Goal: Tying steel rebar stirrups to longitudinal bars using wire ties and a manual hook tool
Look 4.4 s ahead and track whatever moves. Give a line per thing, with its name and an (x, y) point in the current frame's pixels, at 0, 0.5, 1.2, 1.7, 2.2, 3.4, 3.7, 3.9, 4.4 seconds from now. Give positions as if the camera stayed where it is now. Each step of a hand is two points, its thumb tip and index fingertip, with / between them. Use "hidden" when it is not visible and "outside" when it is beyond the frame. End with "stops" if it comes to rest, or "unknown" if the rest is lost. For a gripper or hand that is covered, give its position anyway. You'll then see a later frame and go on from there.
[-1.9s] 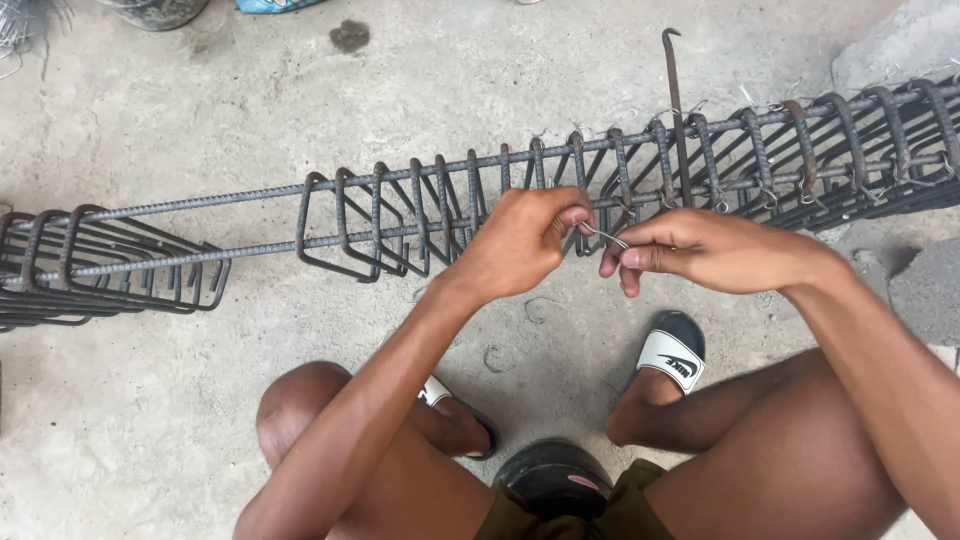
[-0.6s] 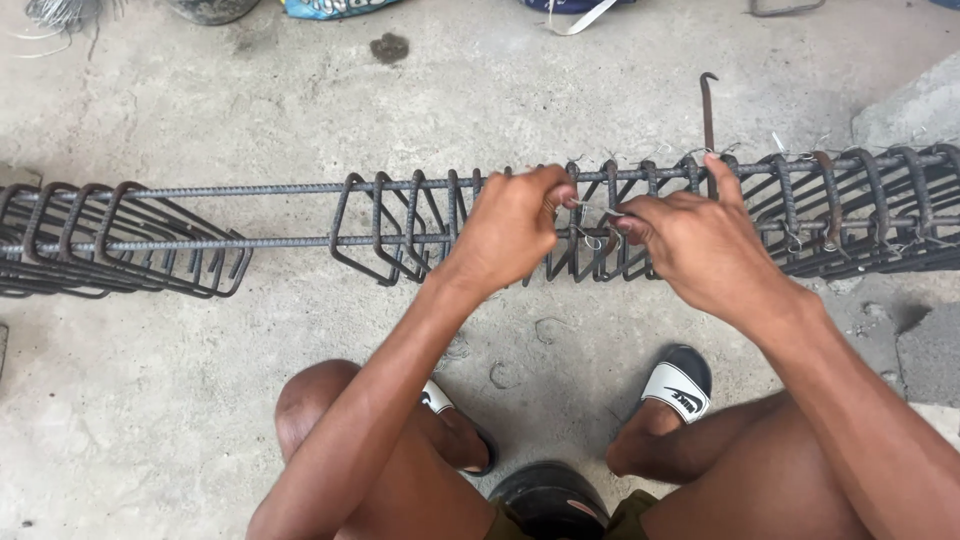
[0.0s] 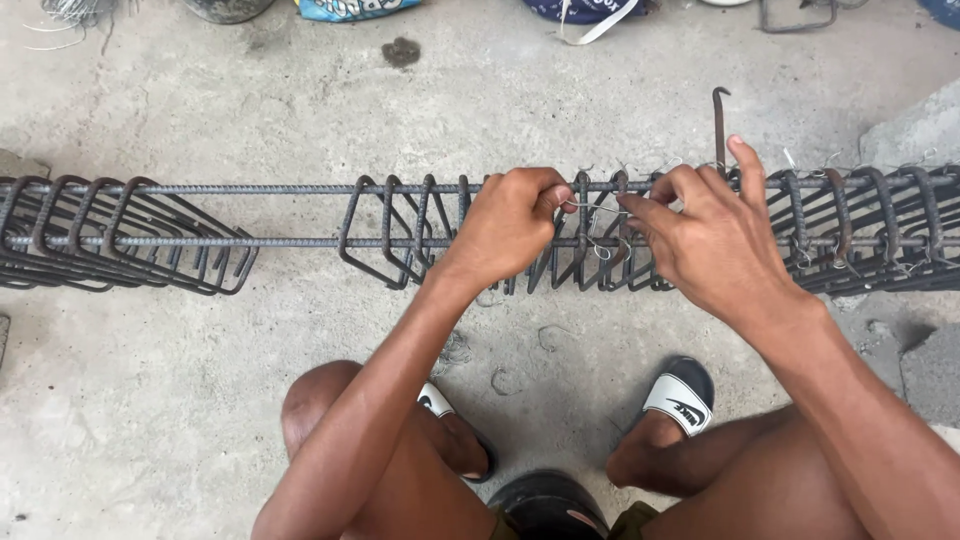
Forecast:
thin folded tie wire: (597, 207) (594, 218) (592, 216) (591, 195) (577, 214) (589, 191) (592, 209) (592, 221) (615, 216)
left hand: (557, 195)/(569, 208) (557, 208)/(568, 228) (565, 203)/(573, 224) (566, 193)/(576, 218) (560, 197)/(568, 219) (564, 178)/(574, 225) (574, 205)/(590, 237) (583, 224)/(597, 253) (592, 217)/(594, 254)
right hand: (645, 224)/(629, 202) (662, 227)/(626, 209) (617, 222)/(630, 215) (612, 191)/(636, 195) (589, 208)/(611, 200) (626, 193)/(618, 185) (620, 197)/(620, 193) (636, 202)/(631, 195) (646, 196)/(648, 197)

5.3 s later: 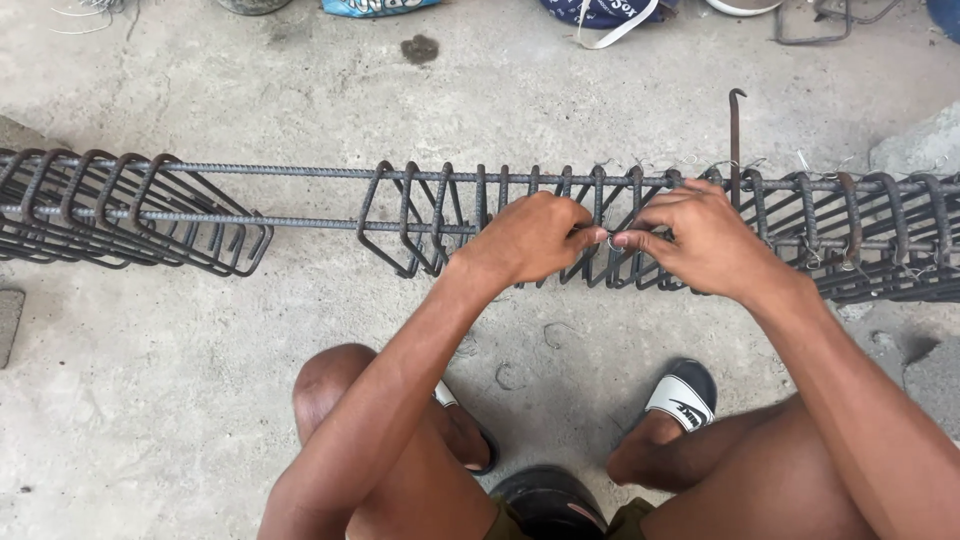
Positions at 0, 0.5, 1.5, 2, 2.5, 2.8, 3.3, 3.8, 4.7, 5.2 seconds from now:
thin folded tie wire: (609, 233) (642, 182) (615, 203) (594, 203) (592, 208) (588, 203) (582, 196) (585, 192) (573, 178) (578, 165)
left hand: (595, 230)/(577, 252) (570, 139)/(543, 96) (584, 271)/(588, 166) (560, 187)/(562, 203) (570, 189)/(558, 200) (565, 188)/(556, 191) (565, 184)/(554, 185) (566, 169)/(556, 165) (566, 162)/(565, 167) (571, 163)/(574, 167)
right hand: (626, 247)/(636, 248) (666, 203)/(681, 199) (620, 212)/(630, 210) (609, 208)/(615, 211) (607, 214)/(611, 216) (603, 218)/(608, 216) (606, 220)/(610, 218) (613, 217)/(610, 222) (607, 206)/(599, 189) (603, 185)/(593, 148)

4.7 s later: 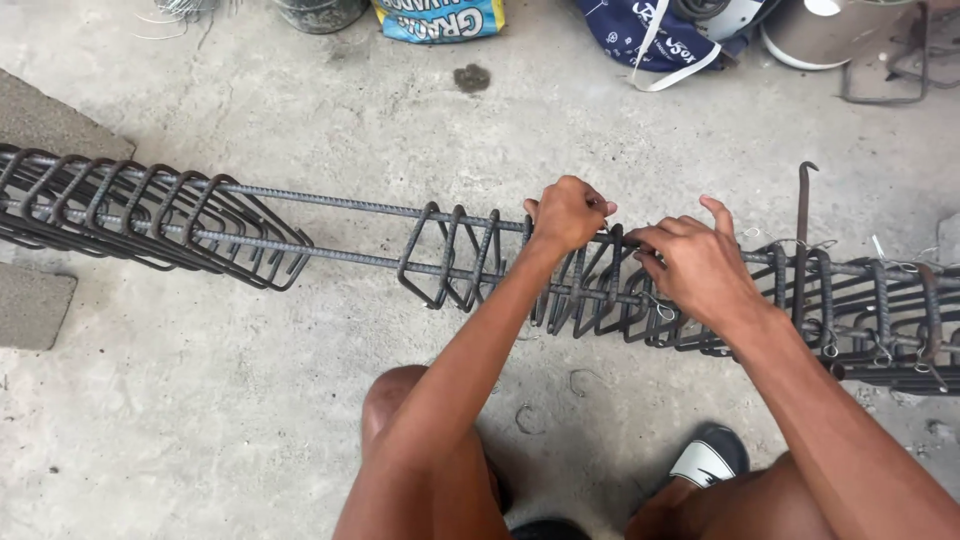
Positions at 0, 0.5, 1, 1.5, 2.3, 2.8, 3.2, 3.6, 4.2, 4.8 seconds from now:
T-handled metal tying hook: (799, 267) (799, 267) (799, 267) (799, 267) (799, 267) (802, 286) (807, 300) (882, 251) (706, 370) (642, 352)
thin folded tie wire: (612, 225) (620, 215) (625, 237) (633, 226) hidden hidden hidden (632, 238) (633, 234) (624, 232)
left hand: (606, 207)/(605, 211) (612, 210)/(615, 213) (616, 247)/(619, 228) (637, 232)/(615, 232) (629, 236)/(619, 224) (620, 246)/(624, 231) (620, 236)/(626, 227) (623, 239)/(625, 224) (624, 233)/(631, 223) (611, 216)/(625, 210)
right hand: (645, 259)/(639, 241) (644, 240)/(638, 202) (637, 226)/(650, 190) (681, 213)/(693, 178) (780, 336)/(810, 344) (813, 353)/(832, 319) (804, 339)/(809, 338) (869, 326)/(909, 317) (711, 448)/(697, 405) (623, 410)/(614, 377)

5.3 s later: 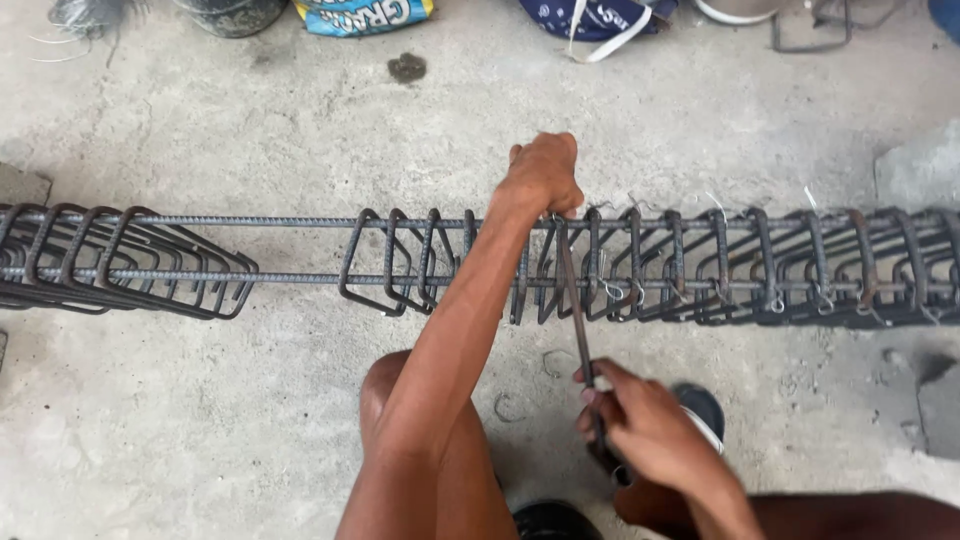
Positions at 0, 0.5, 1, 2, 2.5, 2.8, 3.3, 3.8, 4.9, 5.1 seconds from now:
T-handled metal tying hook: (582, 339) (603, 335) (602, 344) (614, 342) (638, 329) (683, 299) (748, 281) (719, 278) (709, 307) (702, 284)
thin folded tie wire: (562, 216) (568, 218) (562, 221) (573, 223) (580, 224) (585, 226) hidden hidden (554, 219) (554, 219)
left hand: (568, 212)/(569, 186) (572, 213)/(568, 186) (563, 204)/(559, 208) (571, 207)/(560, 210) (571, 212)/(567, 210) (581, 218)/(568, 211) (558, 231)/(549, 209) (566, 220)/(548, 209) (555, 203)/(542, 199) (543, 312)/(516, 342)
right hand: (616, 415)/(578, 386) (625, 383)/(629, 374) (611, 396)/(611, 381) (636, 381)/(606, 370) (665, 385)/(650, 377) (722, 352)/(707, 348) (763, 328)/(752, 321) (729, 322)/(727, 336) (719, 345)/(718, 330) (715, 319)/(720, 333)

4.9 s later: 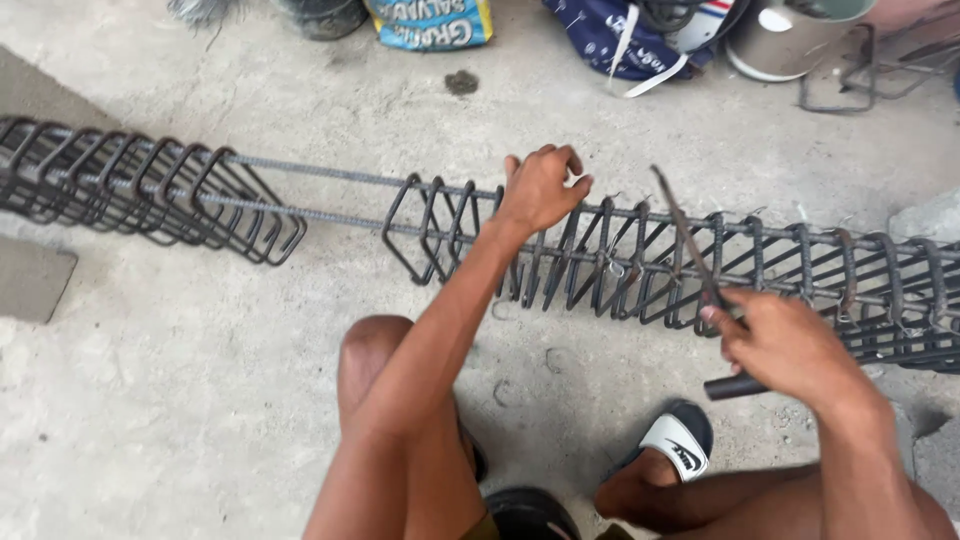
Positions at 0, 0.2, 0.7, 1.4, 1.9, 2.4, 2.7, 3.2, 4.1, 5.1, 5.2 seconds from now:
T-handled metal tying hook: (705, 278) (702, 259) (715, 263) (720, 274) (722, 279) (668, 255) (693, 235) (674, 230) (663, 208) stops
thin folded tie wire: hidden hidden hidden hidden hidden hidden (512, 306) (512, 215) (514, 213) (562, 219) (567, 220)
left hand: (585, 189)/(574, 185) (562, 261)/(534, 288) (453, 405)/(454, 417) (433, 361)/(430, 354) (435, 361)/(437, 362) (446, 364)/(439, 364) (517, 318)/(512, 323) (493, 227)/(522, 210) (500, 220)/(521, 198) (556, 217)/(568, 234) (558, 220)/(565, 242)
right hand: (712, 320)/(714, 313) (711, 300)/(715, 317) (714, 304)/(743, 281) (725, 327)/(738, 330) (725, 326)/(740, 324) (661, 285)/(676, 262) (681, 262)/(694, 245) (689, 288)/(678, 249) (612, 242)/(599, 213) (573, 237)/(559, 216) (577, 243)/(561, 220)

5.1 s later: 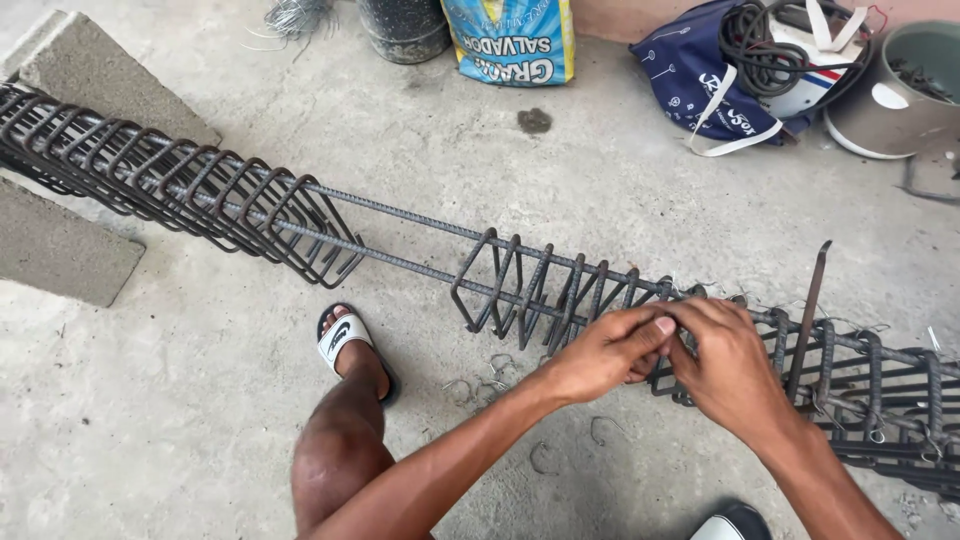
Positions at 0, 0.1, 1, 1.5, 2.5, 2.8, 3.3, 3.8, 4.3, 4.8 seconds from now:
thin folded tie wire: (665, 320) (669, 322) (635, 359) (658, 340) (643, 348) (645, 352) (647, 372) (639, 386) (649, 403) (643, 387)
left hand: (662, 322)/(673, 343) (666, 328)/(667, 349) (621, 356)/(615, 388) (646, 340)/(648, 356) (630, 339)/(627, 351) (624, 344)/(626, 349) (628, 326)/(620, 351) (629, 375)/(602, 409) (627, 402)/(599, 437) (627, 378)/(606, 413)
right hand: (670, 338)/(656, 311) (673, 344)/(658, 317) (655, 374)/(654, 366) (672, 339)/(685, 349) (645, 369)/(646, 388) (651, 357)/(653, 403) (658, 387)/(655, 425) (684, 402)/(660, 397) (712, 410)/(680, 413) (699, 412)/(671, 400)

